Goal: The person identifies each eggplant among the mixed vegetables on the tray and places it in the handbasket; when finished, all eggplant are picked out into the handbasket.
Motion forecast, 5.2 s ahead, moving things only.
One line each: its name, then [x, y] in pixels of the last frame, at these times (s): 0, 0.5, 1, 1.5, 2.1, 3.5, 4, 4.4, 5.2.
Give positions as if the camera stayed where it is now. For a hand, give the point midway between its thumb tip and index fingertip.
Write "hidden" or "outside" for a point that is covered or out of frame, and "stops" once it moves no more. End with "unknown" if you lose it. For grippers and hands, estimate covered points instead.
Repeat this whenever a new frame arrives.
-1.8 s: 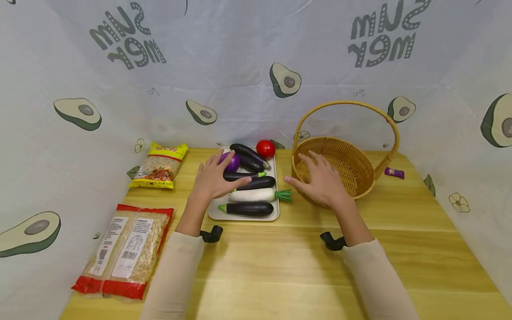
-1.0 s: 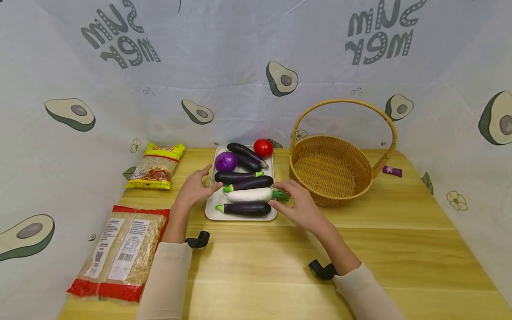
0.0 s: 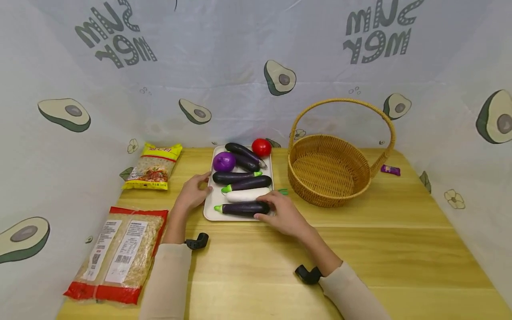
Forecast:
dark purple eggplant with green stem: [243, 209] [244, 209] [246, 207] [254, 195] [289, 174] [324, 159] stops
right hand: [264, 211] [263, 212] [266, 209] [277, 197] [314, 177] [346, 160] [345, 158] [334, 163] [289, 173]

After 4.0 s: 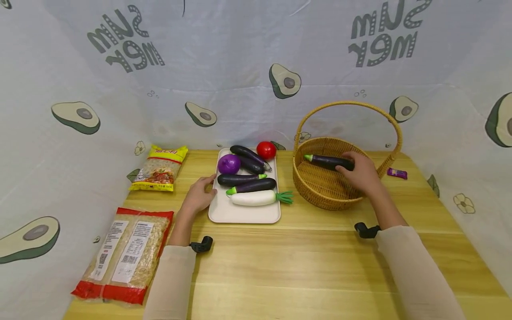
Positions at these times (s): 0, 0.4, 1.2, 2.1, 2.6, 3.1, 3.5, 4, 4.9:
dark purple eggplant with green stem: [254, 186] [254, 186] [254, 186] [254, 186] [253, 186] [253, 186] [252, 186] [252, 180] [305, 163]
right hand: [350, 161] [340, 166] [294, 175] [277, 180] [273, 180] [273, 180] [273, 181] [275, 178] [331, 165]

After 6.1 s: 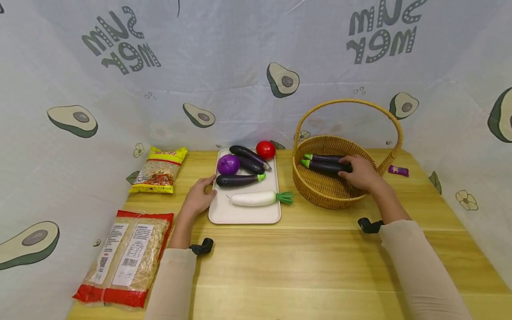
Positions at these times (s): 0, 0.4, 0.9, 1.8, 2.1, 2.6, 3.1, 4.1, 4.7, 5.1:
dark purple eggplant with green stem: [239, 180] [239, 180] [239, 180] [239, 180] [239, 180] [239, 180] [239, 180] [237, 184] [249, 174] [270, 168]
right hand: [350, 168] [350, 164] [343, 165] [282, 174] [276, 174] [269, 175] [265, 176] [263, 180] [278, 174] [301, 170]

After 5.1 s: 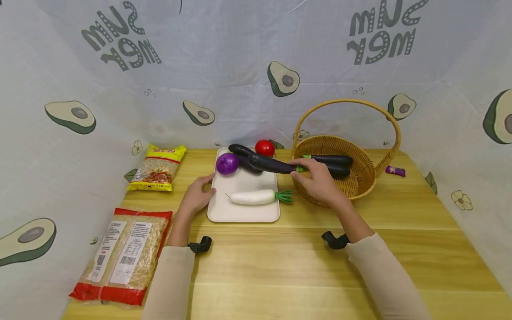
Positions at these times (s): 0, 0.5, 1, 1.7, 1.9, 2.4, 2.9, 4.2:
dark purple eggplant with green stem: [274, 165] [310, 164] [323, 167] [321, 175] stops
right hand: [300, 169] [334, 169] [347, 173] [345, 178] [344, 178] [342, 170] [319, 167] [269, 165]

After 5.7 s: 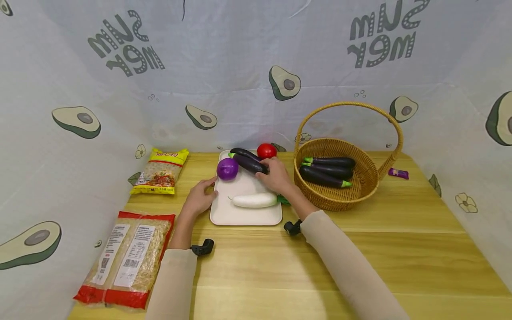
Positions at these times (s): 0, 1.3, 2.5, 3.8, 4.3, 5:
dark purple eggplant with green stem: [250, 164] [308, 172] [330, 190] hidden [329, 190] [329, 190]
right hand: [267, 169] [332, 176] [353, 190] [316, 171] [279, 168] [271, 167]

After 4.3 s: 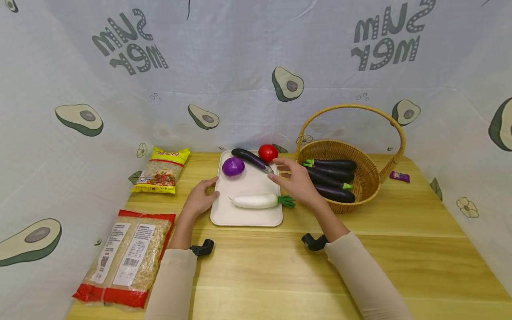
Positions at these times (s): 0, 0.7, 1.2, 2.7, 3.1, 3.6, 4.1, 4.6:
slender eggplant with grayish stem: [253, 158] [253, 158] [252, 158] [253, 157] [268, 155] [305, 158] [331, 161] [330, 161]
right hand: [280, 169] [273, 168] [271, 165] [271, 163] [289, 161] [328, 165] [355, 165] [354, 162]

